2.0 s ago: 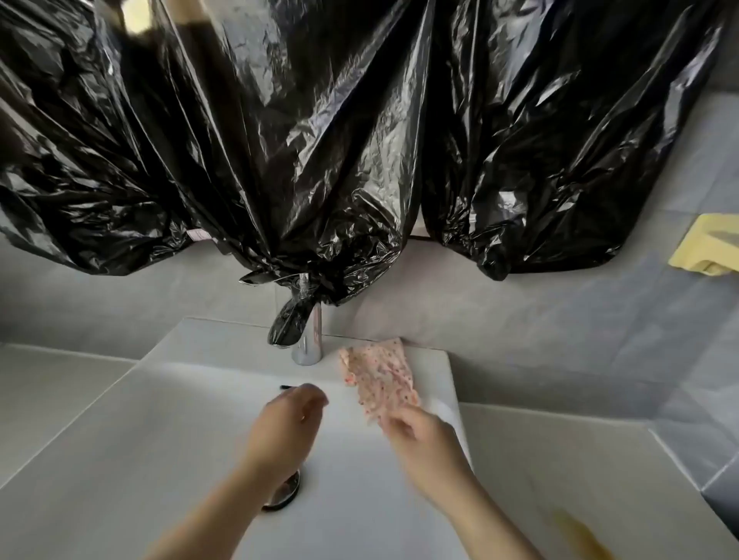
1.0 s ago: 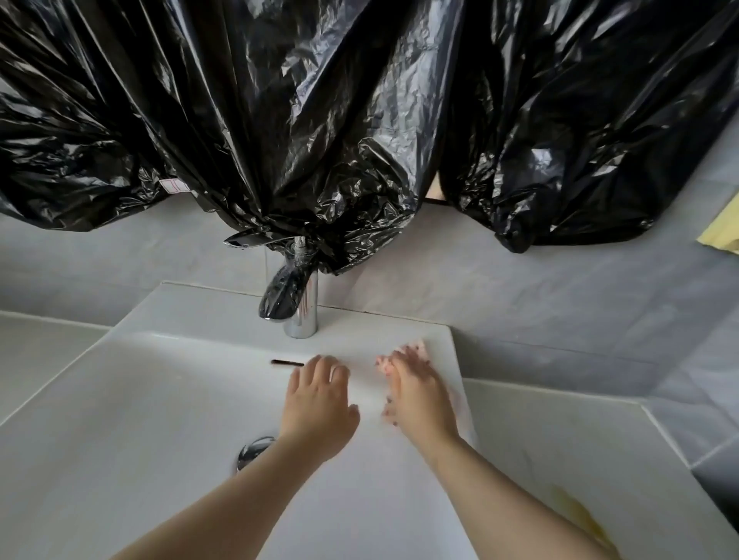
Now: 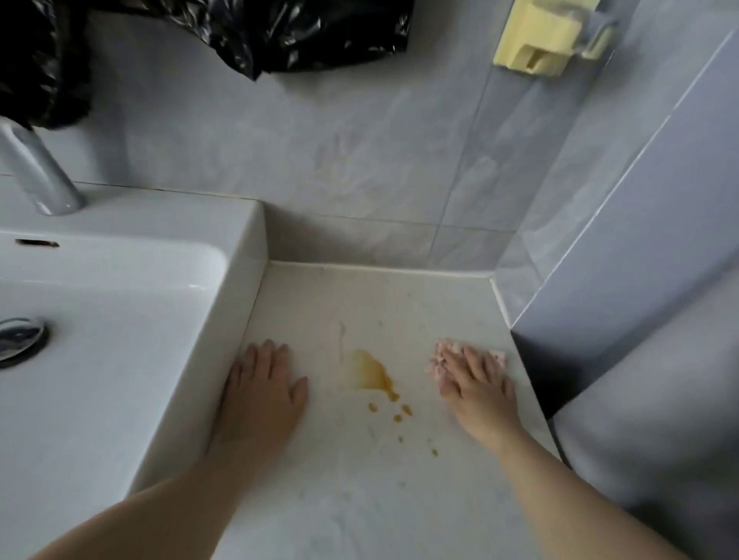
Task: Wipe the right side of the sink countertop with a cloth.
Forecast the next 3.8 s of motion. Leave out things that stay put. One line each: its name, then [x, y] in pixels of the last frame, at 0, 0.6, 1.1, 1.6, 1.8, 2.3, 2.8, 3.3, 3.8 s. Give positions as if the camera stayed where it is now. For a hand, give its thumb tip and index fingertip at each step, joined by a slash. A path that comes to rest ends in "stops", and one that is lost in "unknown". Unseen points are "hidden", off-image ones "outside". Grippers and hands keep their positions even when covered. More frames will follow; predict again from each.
pink patterned cloth: [466, 364] [445, 316] [297, 294] [455, 296] [315, 283] [377, 283] [427, 351] [469, 373] [462, 444]
left hand: [300, 387]/[281, 374] [298, 380]/[277, 360] [296, 382]/[275, 360] [297, 381]/[274, 360] [296, 382]/[273, 361] [298, 381]/[274, 359] [297, 382]/[274, 359] [299, 380]/[276, 355] [298, 437]/[271, 404]
right hand: [443, 370]/[446, 342] [420, 324]/[423, 300] [284, 303]/[280, 279] [430, 294]/[441, 277] [295, 291]/[297, 269] [368, 289]/[372, 268] [412, 369]/[409, 340] [454, 378]/[449, 355] [446, 468]/[437, 436]

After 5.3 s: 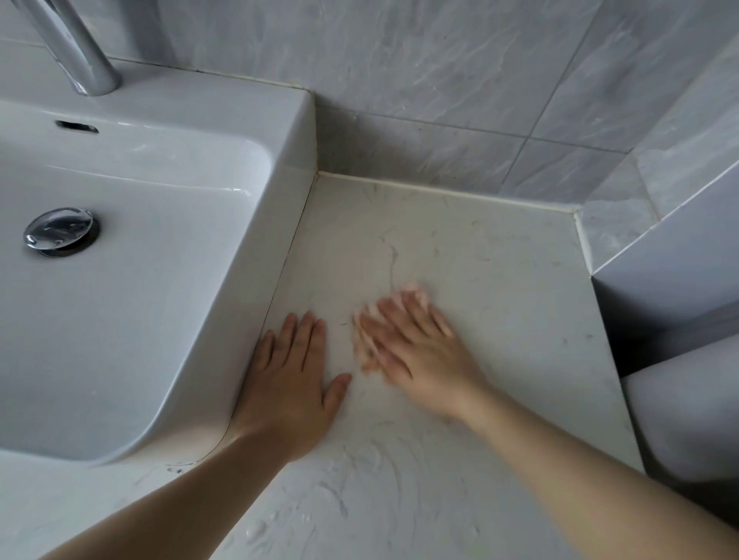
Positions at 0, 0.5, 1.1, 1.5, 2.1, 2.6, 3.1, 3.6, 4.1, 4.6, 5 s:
pink patterned cloth: [393, 327] [400, 339] [358, 254] [363, 268] [432, 326] [544, 334] [534, 406] [525, 426] [510, 364] [514, 366] [442, 428]
left hand: [345, 367]/[316, 311] [340, 371]/[319, 305] [315, 396]/[294, 358] [317, 396]/[294, 360] [315, 394]/[289, 357] [318, 394]/[292, 349] [317, 396]/[295, 343] [319, 458]/[295, 406] [296, 490]/[285, 424] [295, 491]/[285, 423] [295, 490]/[278, 421]
right hand: [384, 346]/[373, 317] [381, 376]/[367, 339] [336, 262]/[339, 229] [349, 286]/[337, 251] [413, 357]/[409, 326] [514, 331]/[518, 304] [509, 429]/[504, 382] [507, 431]/[504, 384] [485, 373]/[492, 337] [482, 378]/[490, 339] [416, 439]/[419, 390]

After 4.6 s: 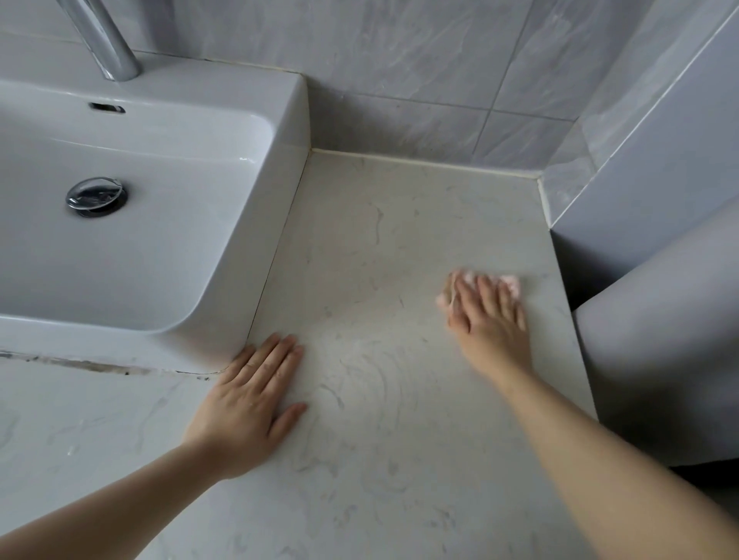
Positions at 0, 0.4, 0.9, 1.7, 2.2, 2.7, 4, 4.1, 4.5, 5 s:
pink patterned cloth: [480, 297] [420, 345] [392, 344] [307, 253] [427, 303] [486, 309] [509, 317] [523, 294] [522, 385] [565, 431]
left hand: [302, 389]/[291, 346] [302, 388]/[285, 345] [302, 387]/[286, 349] [269, 391]/[277, 366] [285, 391]/[286, 355] [290, 382]/[284, 356] [300, 385]/[285, 352] [302, 385]/[285, 352] [296, 393]/[286, 353] [296, 395]/[284, 350]
right hand: [454, 305]/[462, 280] [399, 353]/[402, 320] [378, 370]/[371, 337] [281, 265]/[287, 234] [403, 327]/[406, 294] [459, 320]/[470, 294] [487, 332]/[491, 295] [500, 308]/[507, 279] [495, 401]/[501, 364] [532, 447]/[552, 403]

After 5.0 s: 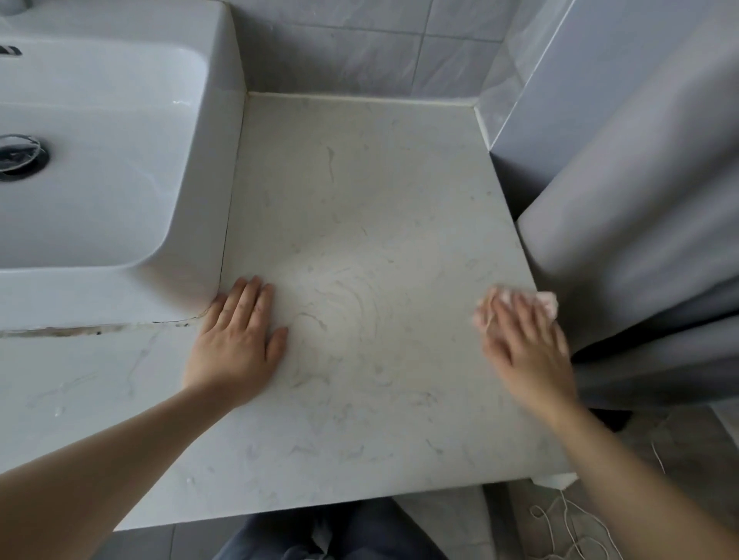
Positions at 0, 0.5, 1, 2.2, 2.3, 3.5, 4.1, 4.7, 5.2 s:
pink patterned cloth: [516, 314] [505, 331] [438, 365] [399, 229] [338, 259] [291, 300] [403, 300] [380, 359] [389, 394]
left hand: [279, 325]/[259, 291] [282, 329]/[262, 285] [261, 356]/[251, 319] [243, 369]/[239, 320] [242, 368]/[239, 321] [188, 377]/[193, 332] [188, 366]/[195, 334] [192, 376]/[192, 339] [181, 385]/[182, 334]
right hand: [492, 331]/[504, 296] [470, 346]/[490, 306] [400, 373]/[411, 336] [340, 239]/[356, 212] [291, 270]/[303, 236] [262, 324]/[251, 293] [368, 299]/[373, 265] [337, 362]/[357, 319] [318, 399]/[342, 349]

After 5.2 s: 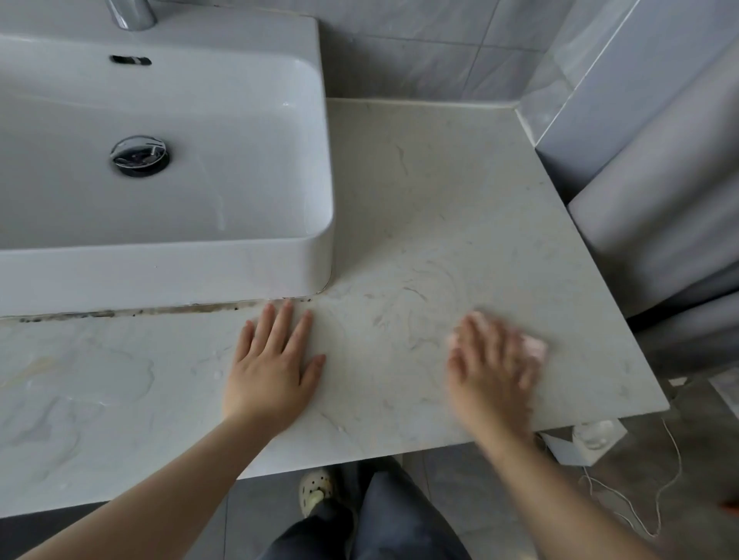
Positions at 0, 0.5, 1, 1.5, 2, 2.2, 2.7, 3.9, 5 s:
pink patterned cloth: [499, 350] [536, 349] [599, 341] [544, 330] [454, 329] [345, 372] [319, 334] [363, 335] [340, 354]
left hand: [317, 350]/[303, 309] [365, 364]/[344, 340] [374, 361]/[344, 329] [374, 355]/[342, 342] [268, 410]/[250, 349] [236, 445]/[216, 343] [226, 456]/[214, 336] [225, 464]/[189, 335] [75, 461]/[110, 324]
right hand: [436, 358]/[444, 318] [499, 349]/[514, 311] [541, 346]/[544, 312] [514, 346]/[514, 313] [415, 342]/[420, 306] [301, 402]/[306, 360] [273, 338]/[283, 300] [325, 351]/[327, 315] [296, 344]/[318, 309]

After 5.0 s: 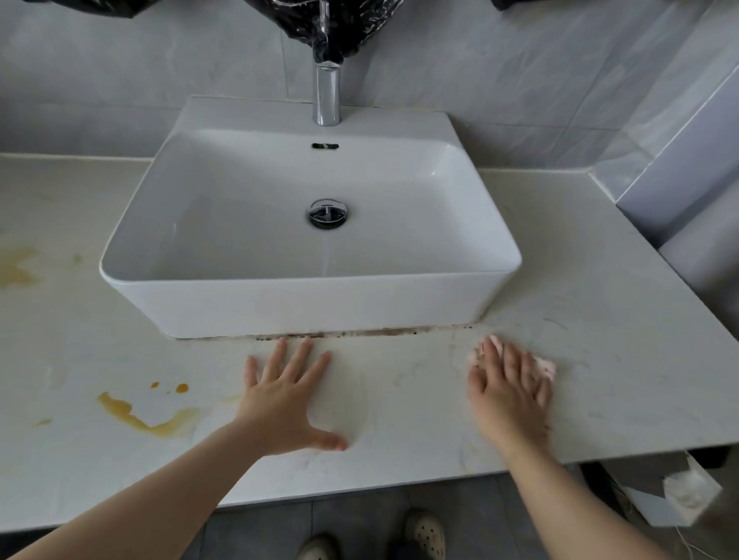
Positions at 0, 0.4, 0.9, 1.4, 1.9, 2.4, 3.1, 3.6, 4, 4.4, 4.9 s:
pink patterned cloth: [513, 372] [454, 364] [384, 367] [387, 373] [384, 379] [380, 381] [473, 362] [464, 384] [339, 393] [365, 372] [356, 367]
left hand: [348, 446]/[328, 342] [350, 448]/[328, 344] [349, 445]/[328, 341] [350, 451]/[329, 343] [335, 449]/[320, 344] [338, 451]/[324, 344] [345, 453]/[321, 341] [330, 459]/[319, 344] [274, 462]/[257, 343] [273, 457]/[263, 342] [275, 453]/[257, 340]
right hand: [472, 363]/[482, 334] [436, 365]/[436, 338] [351, 380]/[354, 360] [352, 390]/[360, 357] [350, 391]/[351, 369] [358, 388]/[360, 366] [439, 367]/[434, 333] [434, 383]/[441, 354] [310, 411]/[327, 379] [310, 374]/[333, 348] [313, 357]/[337, 327]

